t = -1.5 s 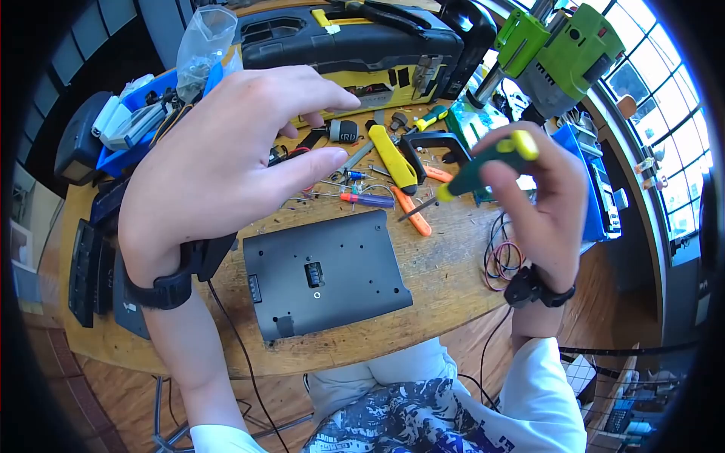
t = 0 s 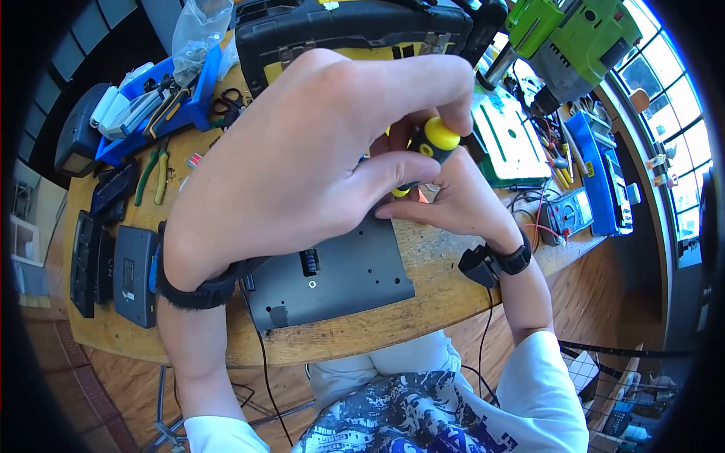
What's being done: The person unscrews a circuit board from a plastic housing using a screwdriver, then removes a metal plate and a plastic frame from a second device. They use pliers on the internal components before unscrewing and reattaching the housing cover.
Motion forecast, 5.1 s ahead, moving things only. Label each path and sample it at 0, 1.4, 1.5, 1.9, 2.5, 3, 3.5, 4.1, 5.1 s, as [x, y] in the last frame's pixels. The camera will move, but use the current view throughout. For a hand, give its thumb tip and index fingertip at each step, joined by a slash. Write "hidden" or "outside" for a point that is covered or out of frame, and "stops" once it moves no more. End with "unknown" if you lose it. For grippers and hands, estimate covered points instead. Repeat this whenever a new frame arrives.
green and yellow screwdriver: [425, 153] [413, 156] [423, 155] [389, 123] [411, 140] [423, 144] [414, 152] [410, 151] [386, 138]
dark gray plastic device housing: [326, 267] [328, 267] [328, 267] [323, 249] [319, 243] stops
left hand: [411, 159]/[446, 124] [407, 171]/[446, 129] [418, 170]/[452, 129] [409, 128]/[374, 93] [427, 143]/[413, 102] [456, 139]/[454, 91] [446, 143]/[441, 103] [424, 135]/[434, 91] [444, 138]/[417, 95]
right hand: [385, 216]/[384, 189] [390, 312]/[380, 197] [388, 308]/[375, 196] [365, 299]/[386, 165] [379, 196]/[394, 186] [383, 198]/[384, 188] stops

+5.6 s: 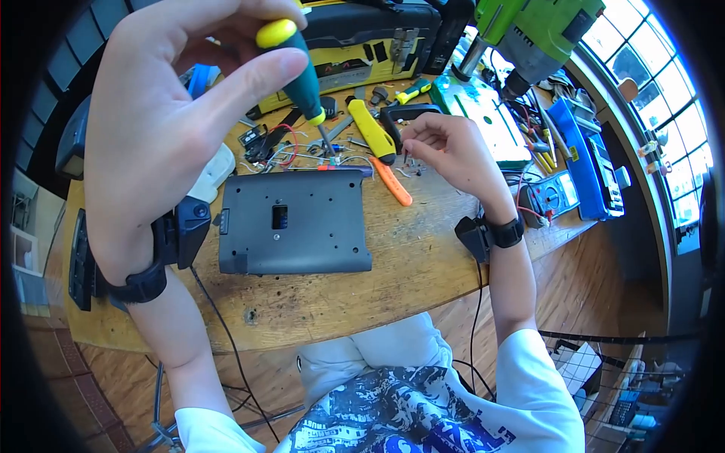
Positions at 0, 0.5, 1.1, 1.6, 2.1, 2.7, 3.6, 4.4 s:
green and yellow screwdriver: [299, 82] [302, 86] [264, 130] [254, 142] [255, 141] [240, 143] [241, 143] [248, 145]
long dark screw: [404, 155] [430, 165] hidden hidden hidden hidden hidden hidden
left hand: [284, 70]/[285, 34] [284, 73]/[286, 42] [257, 118]/[269, 86] [243, 129]/[263, 99] [249, 131]/[264, 98] [208, 134]/[243, 117] [205, 139]/[241, 121] [210, 136]/[251, 127]
right hand: [408, 143]/[408, 138] [440, 160]/[433, 151] [423, 184]/[418, 167] [417, 184]/[410, 170] [415, 184]/[409, 171] stops

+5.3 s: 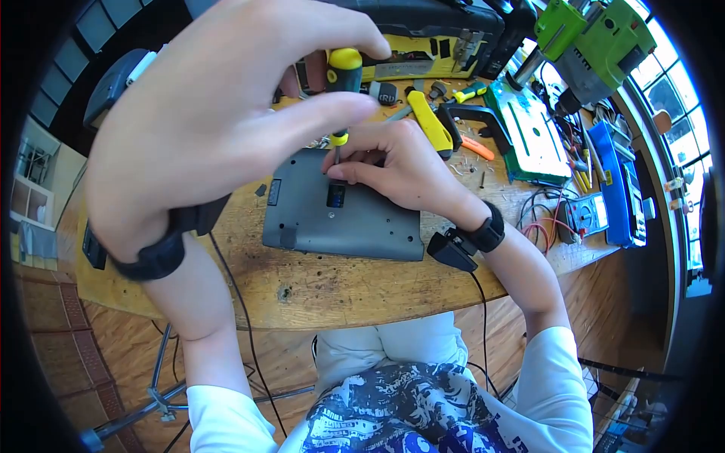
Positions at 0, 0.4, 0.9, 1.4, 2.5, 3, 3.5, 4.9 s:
green and yellow screwdriver: [343, 96] [331, 112] [325, 114] [322, 111] [319, 110] [317, 117] [316, 122] [264, 97]
left hand: [356, 97]/[357, 69] [322, 99]/[316, 75] [316, 78]/[315, 50] [370, 105]/[348, 72] [355, 87]/[326, 70] [335, 100]/[303, 79] [339, 110]/[306, 87] [238, 86]/[228, 66]
right hand: [335, 173]/[331, 163] [336, 178]/[333, 166] [338, 179]/[331, 169] [337, 173]/[328, 166] [338, 175]/[335, 164] [339, 174]/[338, 167] [340, 180]/[338, 166] [340, 183]/[343, 173]

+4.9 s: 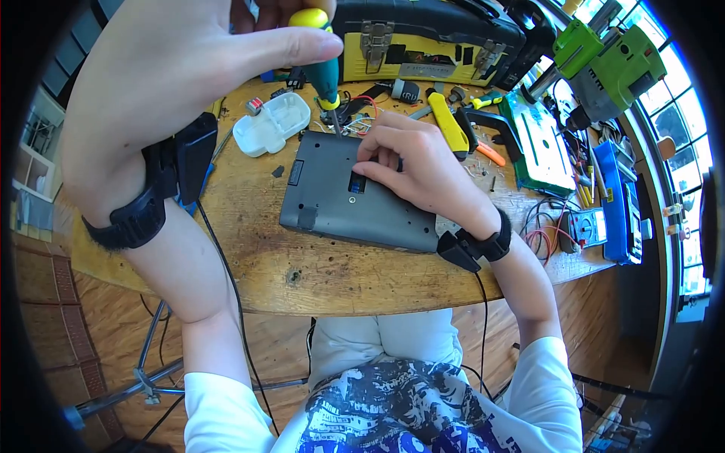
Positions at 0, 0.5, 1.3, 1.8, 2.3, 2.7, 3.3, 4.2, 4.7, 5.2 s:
green and yellow screwdriver: [322, 68] [322, 63] [318, 65] [315, 65] [309, 64] [317, 72] [356, 139] [367, 130] [368, 127] [361, 126]
small screw: hidden hidden hidden [360, 163] [476, 159] [499, 183] hidden hidden hidden hidden
left hand: [301, 52]/[289, 33] [300, 44]/[295, 26] [302, 44]/[290, 27] [297, 49]/[289, 30] [284, 46]/[274, 27] [292, 58]/[275, 37] [354, 138]/[364, 99] [355, 116]/[379, 89] [345, 107]/[383, 91] [349, 117]/[393, 103]
right hand: [365, 169]/[368, 160] [366, 170]/[370, 157] [368, 166]/[369, 155] [371, 166]/[366, 157] [482, 160]/[487, 156] [504, 184]/[506, 180] [362, 197]/[352, 178] [362, 194]/[359, 179] stops

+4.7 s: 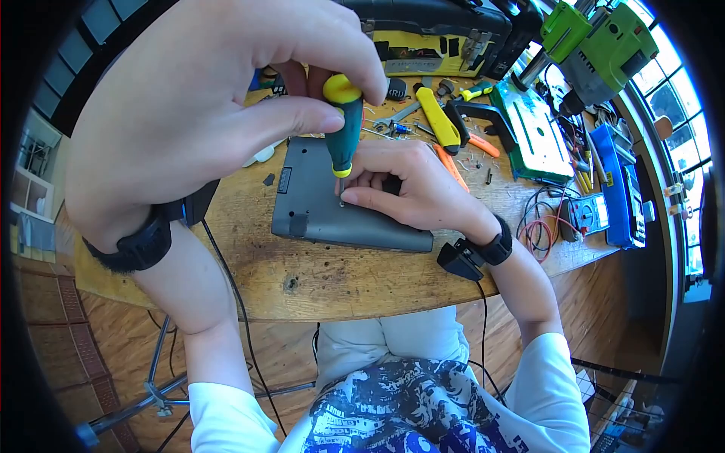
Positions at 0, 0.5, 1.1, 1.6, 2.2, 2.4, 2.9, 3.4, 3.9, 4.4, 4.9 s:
green and yellow screwdriver: [342, 131] [333, 132] [338, 134] [349, 159] [342, 149] [363, 142] [359, 132] [337, 133] [331, 132] [340, 140] [334, 140]
left hand: [318, 114]/[354, 93] [321, 124]/[363, 105] [324, 126]/[309, 96] [329, 174]/[378, 127] [352, 143]/[322, 107] [369, 157]/[391, 107] [352, 138]/[327, 104] [373, 101]/[345, 67] [345, 109]/[326, 69] [324, 132]/[314, 93] [338, 136]/[323, 94]

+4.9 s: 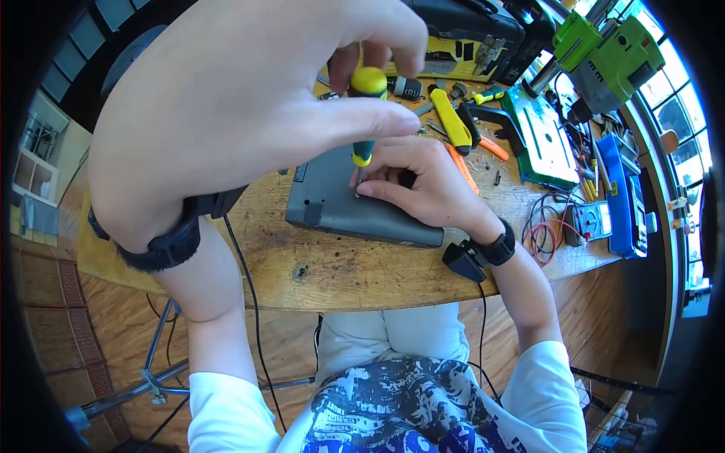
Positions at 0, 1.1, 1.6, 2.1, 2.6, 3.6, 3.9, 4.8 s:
green and yellow screwdriver: [365, 125] [373, 123] [378, 124] [370, 127] [369, 129] [266, 71] [247, 70] [254, 69]
small silver screw: [357, 195] [357, 195] [357, 195] hidden hidden hidden hidden [463, 151]
left hand: [369, 121]/[356, 82] [356, 134]/[334, 92] [365, 113]/[371, 77] [367, 129]/[376, 79] [348, 115]/[367, 79] [252, 80]/[254, 40] [245, 60]/[247, 21] [215, 73]/[221, 37]
right hand: [363, 192]/[362, 178] [362, 195]/[361, 180] [365, 194]/[361, 182] [366, 193]/[360, 182] [365, 190]/[362, 181] [361, 195]/[371, 188] [362, 193]/[373, 182] [475, 155]/[473, 146]

